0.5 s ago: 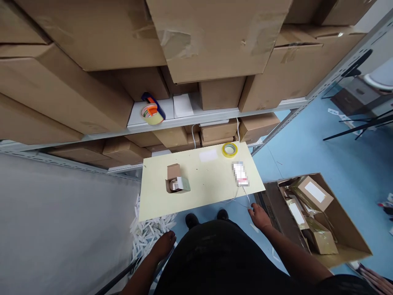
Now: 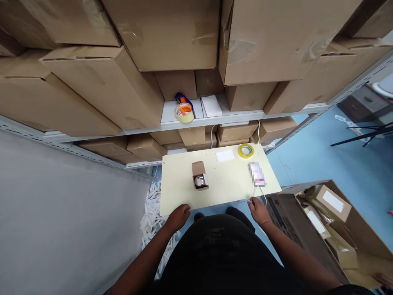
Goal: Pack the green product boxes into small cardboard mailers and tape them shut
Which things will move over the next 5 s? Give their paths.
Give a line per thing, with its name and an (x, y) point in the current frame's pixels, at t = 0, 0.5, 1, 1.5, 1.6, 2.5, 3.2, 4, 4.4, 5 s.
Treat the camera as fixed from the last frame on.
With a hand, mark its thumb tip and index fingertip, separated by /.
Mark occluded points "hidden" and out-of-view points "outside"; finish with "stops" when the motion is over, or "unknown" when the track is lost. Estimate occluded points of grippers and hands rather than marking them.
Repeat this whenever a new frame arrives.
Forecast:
green and white product box: (200, 177) (200, 177) (201, 177) (203, 173) (203, 174) (202, 181) (203, 190) hidden hidden hidden
pink tumbler bottle: (199, 181) (199, 181) (199, 181) (199, 181) (203, 180) (194, 173) (202, 174) (205, 183) (205, 186) (202, 190)
left hand: (191, 210)/(191, 211) (198, 183)/(196, 177) (195, 184)/(195, 181) (203, 183)/(200, 180) (206, 184)/(200, 179) (183, 178)/(178, 168) (195, 168)/(199, 163) (201, 178)/(201, 166) (201, 181)/(201, 170) (196, 188)/(200, 176)
right hand: (250, 201)/(250, 202) (230, 189)/(229, 186) (205, 184)/(207, 172) (208, 183)/(207, 169) (207, 189)/(205, 171) (206, 190)/(206, 171) (212, 189)/(214, 174) (210, 202)/(204, 190) (206, 206)/(205, 190) (212, 183)/(215, 168)

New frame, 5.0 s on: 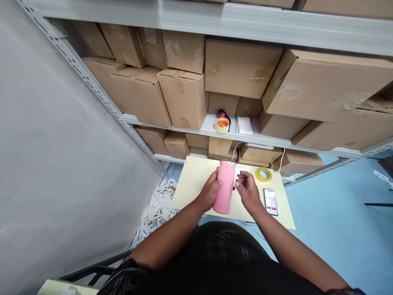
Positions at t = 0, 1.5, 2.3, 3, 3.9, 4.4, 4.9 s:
green and white product box: hidden (217, 182) (216, 182) (216, 183) (212, 182) (193, 159) (192, 161)
pink tumbler bottle: (224, 187) (217, 183) hidden hidden hidden hidden hidden
left hand: (223, 182)/(225, 175) (211, 183)/(211, 186) (213, 187)/(211, 175) (212, 188)/(214, 182) (209, 189)/(206, 178) (189, 164)/(188, 155) (188, 167)/(187, 156)
right hand: (236, 182)/(240, 173) (219, 190)/(219, 177) (221, 190)/(220, 184) (220, 190)/(221, 184) (213, 188)/(214, 181) (192, 167)/(194, 160) (192, 168)/(195, 162)

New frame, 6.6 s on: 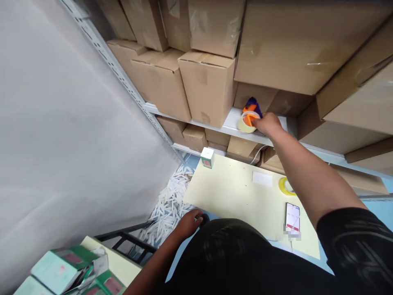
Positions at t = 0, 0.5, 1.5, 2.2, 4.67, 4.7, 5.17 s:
blue and orange tape dispenser: (250, 116) (262, 206) (269, 200) stops
left hand: (201, 219)/(202, 218) (206, 207)/(208, 205) (207, 272)/(207, 259) outside outside outside outside
right hand: (256, 115)/(258, 125) (266, 212)/(267, 213) (241, 214)/(240, 205) (181, 287)/(186, 272) outside/(143, 287) outside/(143, 287) outside

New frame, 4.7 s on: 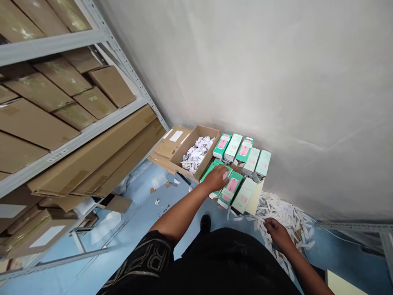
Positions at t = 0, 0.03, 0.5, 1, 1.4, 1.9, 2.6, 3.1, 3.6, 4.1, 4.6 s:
small cardboard mailer: (171, 143) (171, 143) (171, 143) (171, 143) (171, 143) (169, 142) (149, 117) (179, 153) (270, 247) outside outside
left hand: (228, 179)/(230, 171) (226, 179)/(228, 171) (213, 177)/(218, 171) (192, 161)/(196, 154) (165, 151)/(165, 146) (162, 158)/(170, 148) (139, 124)/(143, 124) (153, 142)/(163, 140) (247, 207)/(249, 190) outside/(371, 283) outside
right hand: (262, 221)/(262, 222) (262, 221)/(262, 222) (236, 217)/(237, 220) (230, 204)/(232, 206) (212, 190)/(215, 191) (178, 167)/(184, 170) (170, 162)/(176, 163) (195, 163)/(208, 159) outside outside outside

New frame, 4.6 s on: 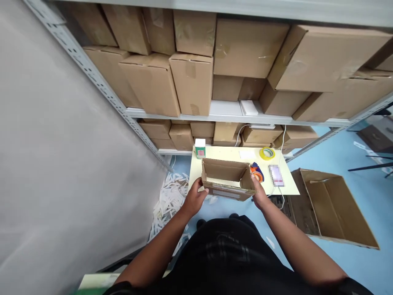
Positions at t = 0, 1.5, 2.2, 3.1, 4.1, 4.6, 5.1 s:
blue and orange tape dispenser: (257, 172) (257, 172) (257, 172) hidden (233, 165) stops
small cardboard mailer: (227, 179) (236, 162) (237, 163) (238, 164) (232, 163) stops
left hand: (207, 188)/(206, 177) (222, 160)/(223, 158) (225, 163)/(226, 159) (227, 164)/(231, 163) (227, 153)/(229, 158) (224, 154)/(226, 159) (226, 155)/(225, 160)
right hand: (251, 174)/(243, 170) (258, 166)/(253, 161) (250, 163)/(253, 163) unknown

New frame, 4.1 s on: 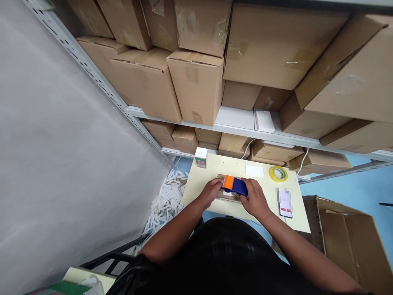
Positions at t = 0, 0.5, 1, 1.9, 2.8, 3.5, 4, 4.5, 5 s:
blue and orange tape dispenser: (234, 186) (234, 185) (233, 185) (245, 189) (233, 188) (233, 188) (248, 190) (289, 203) (268, 198)
small cardboard mailer: (230, 193) (231, 191) (229, 192) (230, 189) (227, 194) (232, 195) (238, 194) (242, 192) (238, 194)
left hand: (225, 180)/(227, 184) (222, 179)/(224, 183) (224, 180)/(223, 185) (220, 185)/(223, 180) (212, 182)/(215, 182) (229, 207)/(226, 175) (227, 204)/(230, 178) (228, 203)/(229, 178) (227, 206)/(226, 181)
right hand: (243, 193)/(240, 179) (240, 192)/(239, 178) (239, 192)/(238, 177) (254, 199)/(249, 181) (242, 197)/(236, 180) (241, 196)/(236, 180) (252, 198)/(250, 181) (295, 212)/(289, 194) (274, 204)/(268, 189)

